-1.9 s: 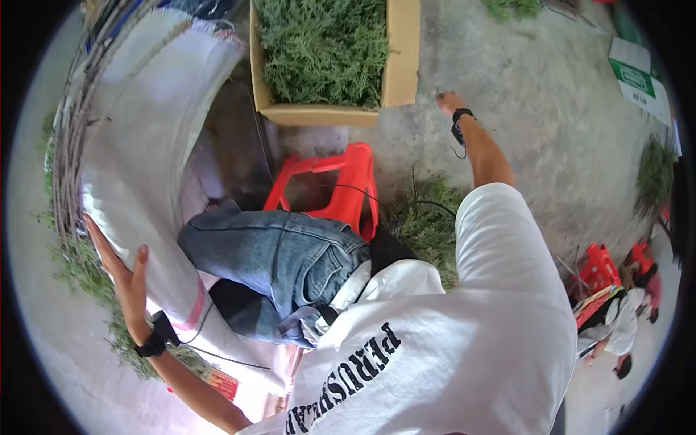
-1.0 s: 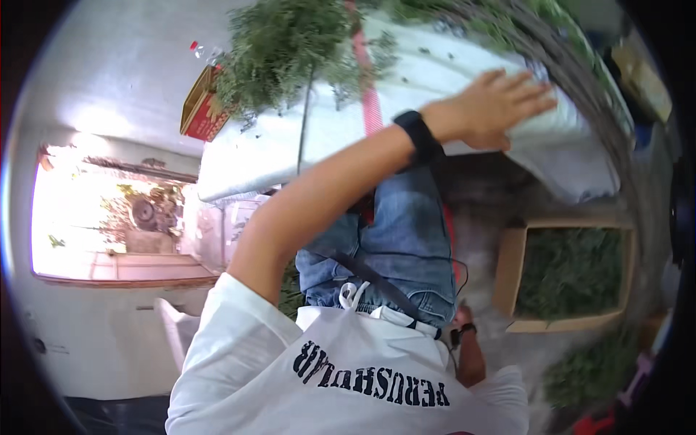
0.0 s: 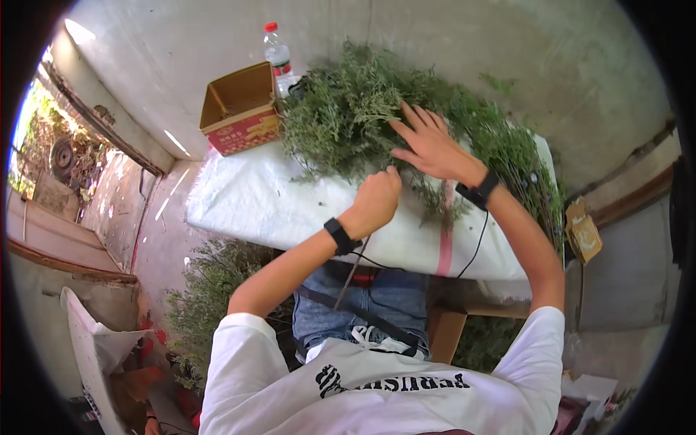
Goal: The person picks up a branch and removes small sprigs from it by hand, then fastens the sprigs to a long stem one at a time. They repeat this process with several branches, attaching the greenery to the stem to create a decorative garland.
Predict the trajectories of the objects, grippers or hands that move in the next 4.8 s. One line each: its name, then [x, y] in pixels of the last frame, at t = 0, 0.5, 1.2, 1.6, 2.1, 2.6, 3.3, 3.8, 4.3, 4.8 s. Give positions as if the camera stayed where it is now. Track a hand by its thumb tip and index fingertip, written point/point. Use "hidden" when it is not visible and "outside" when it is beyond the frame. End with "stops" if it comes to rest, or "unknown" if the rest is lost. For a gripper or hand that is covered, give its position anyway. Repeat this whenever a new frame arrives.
long brown forked stem with black tag: [383, 174] [405, 171] [365, 121] [369, 133] [370, 123] [443, 105] [420, 111] [426, 132] stops
green cypress sprig: [440, 204] [440, 204] [440, 204] [449, 208] [470, 176] [479, 123] [458, 138] [456, 127] stops
left hand: [393, 185]/[388, 176] [380, 196]/[382, 212] [349, 151]/[359, 169] [353, 155]/[354, 189] [355, 146]/[385, 179] [420, 131]/[430, 141] [411, 138]/[418, 141] [420, 150]/[424, 145] stops
right hand: [402, 148]/[394, 109] [403, 99]/[399, 53] [453, 136]/[463, 94] [450, 222]/[465, 210] [479, 193]/[480, 187] [480, 127]/[471, 117] [442, 134]/[435, 131] [440, 137]/[428, 135] stops

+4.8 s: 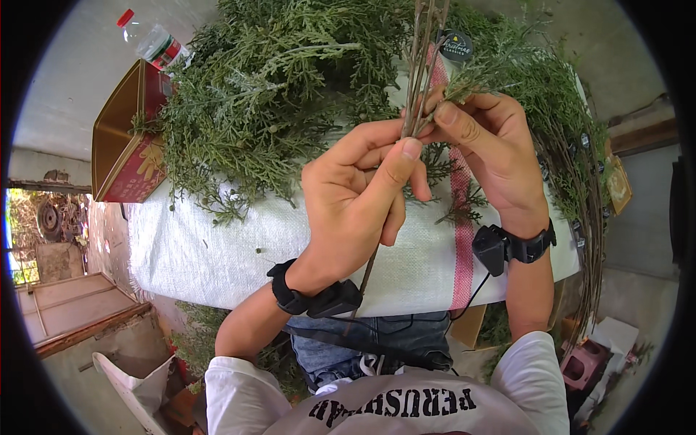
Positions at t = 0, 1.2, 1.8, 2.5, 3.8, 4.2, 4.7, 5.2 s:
long brown forked stem with black tag: [414, 109] [400, 99] [403, 96] [405, 99] [424, 155] [400, 274] [435, 331] [440, 341]
green cypress sprig: [478, 74] [457, 79] [468, 74] [453, 75] [592, 199] [445, 376] outside outside
green cypress sprig: [462, 207] [462, 207] hidden hidden [468, 202] [511, 248] [512, 369] [486, 392]
left hand: [407, 149]/[418, 125] [398, 139]/[408, 120] [401, 137]/[410, 119] [397, 136]/[408, 123] [415, 199]/[418, 202] [406, 316]/[391, 308] [418, 365]/[434, 345] [406, 372]/[420, 362]
right hand: [447, 109]/[424, 102] [425, 114]/[410, 102] [420, 112]/[409, 103] [419, 112]/[409, 103] [445, 205]/[483, 218] [479, 239]/[495, 220] [471, 351]/[491, 295] [444, 369]/[475, 301]

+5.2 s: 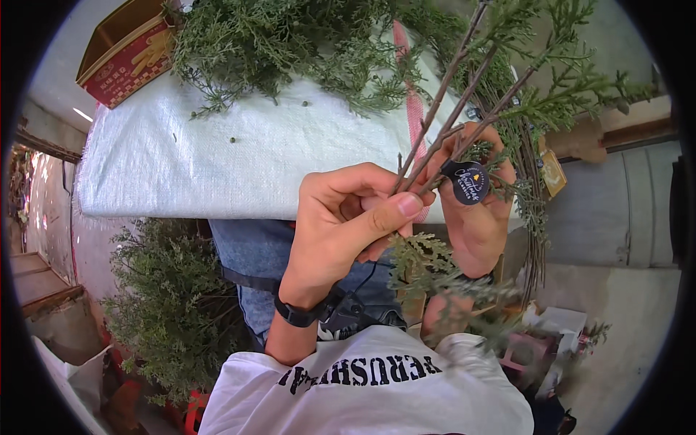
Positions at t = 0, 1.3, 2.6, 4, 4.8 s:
long brown forked stem with black tag: [435, 147] [442, 147] [263, 102] [343, 128] [361, 133]
green cypress sprig: [451, 277] [453, 286] [321, 134] [422, 118] [444, 151]
green cypress sprig: [495, 169] [506, 176] [328, 84] [346, 89] [355, 101]
left hand: [408, 196]/[416, 193] [420, 197]/[425, 197] [274, 129]/[279, 133] [358, 155]/[347, 149] [363, 159]/[358, 153]
right hand: [444, 188]/[451, 129] [439, 189]/[453, 147] [434, 169]/[433, 152] [390, 142]/[427, 103] [396, 150]/[446, 122]

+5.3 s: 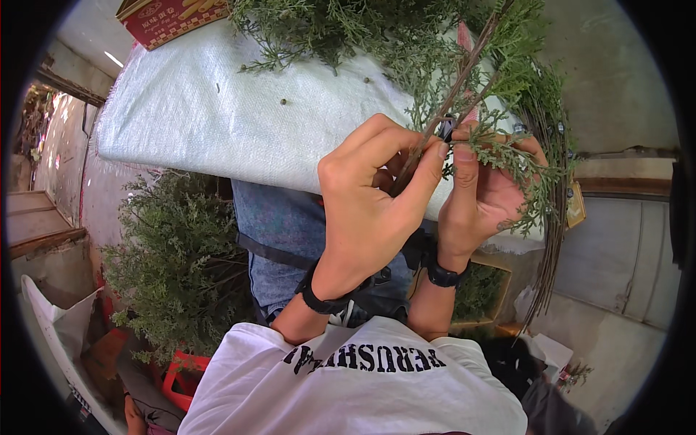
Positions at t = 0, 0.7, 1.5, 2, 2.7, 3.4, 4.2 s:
long brown forked stem with black tag: [437, 122] [443, 115] [316, 72] [295, 63] [264, 95] [425, 149] [475, 165]
green cypress sprig: [517, 163] [497, 165] [415, 157] [415, 125] [392, 188] [484, 276] [495, 274]
green cypress sprig: [430, 92] [424, 85] [375, 90] [365, 70] [384, 105] hidden hidden
green cypress sprig: [467, 82] [467, 82] [467, 82] [517, 65] [566, 152] [579, 219] [546, 202]
left hand: [432, 151]/[426, 147] [433, 152]/[428, 149] [330, 101]/[330, 130] [306, 103]/[308, 133] [310, 107]/[318, 102] [466, 207]/[463, 207] [488, 222]/[489, 221]
right hand: [461, 148]/[516, 135] [449, 147]/[510, 150] [494, 89]/[494, 80] [544, 84]/[548, 85] [586, 142]/[572, 143] [546, 215]/[550, 184] [527, 214]/[530, 194]

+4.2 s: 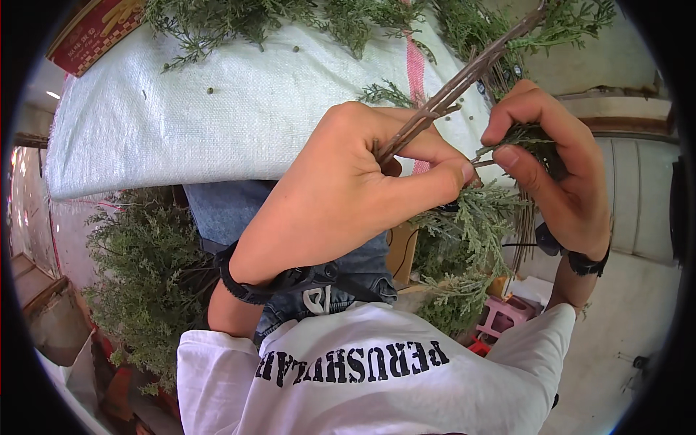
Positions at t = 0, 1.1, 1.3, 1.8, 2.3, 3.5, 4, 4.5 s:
long brown forked stem with black tag: [426, 114] [438, 117] [432, 114] [436, 120] [427, 120] [353, 79] [387, 73] [351, 70]
green cypress sprig: [473, 234] [463, 235] [462, 225] [461, 224] [458, 223] [231, 79] [264, 61] [180, 98]
green cypress sprig: hidden hidden hidden hidden hidden [328, 35] [348, 53] [302, 63]
green cypress sprig: [522, 141] [513, 150] [507, 148] [506, 155] [497, 155] outside outside hidden
green cypress sprig: [386, 96] [386, 96] [386, 96] [386, 96] [386, 96] [389, 106] [466, 76] [411, 61]
left hand: [453, 176]/[454, 175] [447, 172]/[449, 170] [445, 169]/[446, 166] [442, 169]/[439, 170] [440, 167]/[433, 169] [336, 136]/[348, 132] [381, 121]/[377, 120] [349, 113]/[345, 101]
right hand: [498, 160]/[498, 137] [485, 157]/[489, 142] [482, 157]/[485, 142] [482, 157]/[482, 143] [475, 157]/[473, 143] [422, 129]/[431, 122] [453, 93]/[435, 85] [385, 91]/[365, 82]

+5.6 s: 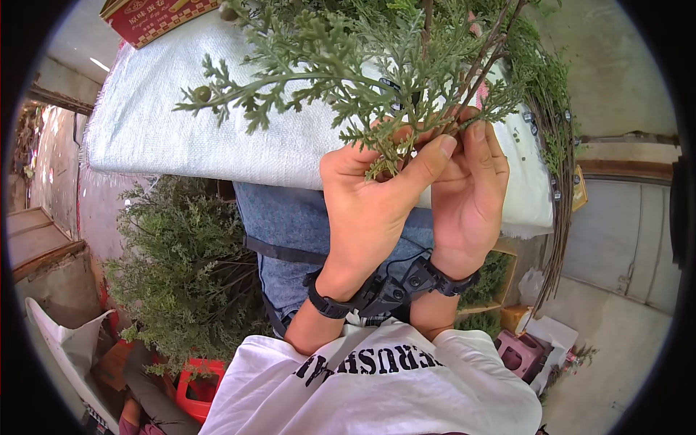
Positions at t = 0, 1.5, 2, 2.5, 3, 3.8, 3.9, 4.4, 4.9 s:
long brown forked stem with black tag: [451, 103] [336, 79] [380, 102] [314, 112] [425, 124] [435, 123] [435, 121] [431, 115] [402, 96]
green cypress sprig: [299, 87] [203, 142] [207, 185] [173, 193] [229, 160] [229, 150] [227, 145] [230, 143] [241, 132]
green cypress sprig: [408, 71] [287, 51] [328, 78] [355, 77] [383, 78] [390, 71] [392, 68] [393, 62] [367, 66]
green cypress sprig: hidden outside outside [163, 23] outside [286, 6] [287, 5] [287, 4] [280, 8]
green cypress sprig: [500, 100] [421, 105] [448, 178] [434, 189] [550, 153] [543, 143] [540, 136] [546, 145] [520, 134]
green cypress sprig: hidden hidden [516, 42] [642, 98] [517, 236] [508, 230] [505, 225] [501, 227] [493, 195]
left hand: [443, 151]/[438, 130] [346, 144]/[354, 103] [388, 186]/[357, 143] [356, 201]/[307, 159] [420, 214]/[376, 169] [425, 206]/[396, 149] [424, 206]/[394, 152] [422, 201]/[395, 163] [412, 175]/[371, 150]
right hand: [480, 135]/[458, 116] [497, 53]/[497, 64] [537, 60]/[540, 60] [615, 99]/[611, 88] [509, 178]/[480, 157] [482, 182]/[454, 150] [481, 182]/[452, 151] [465, 184]/[443, 148] [449, 179]/[434, 141]

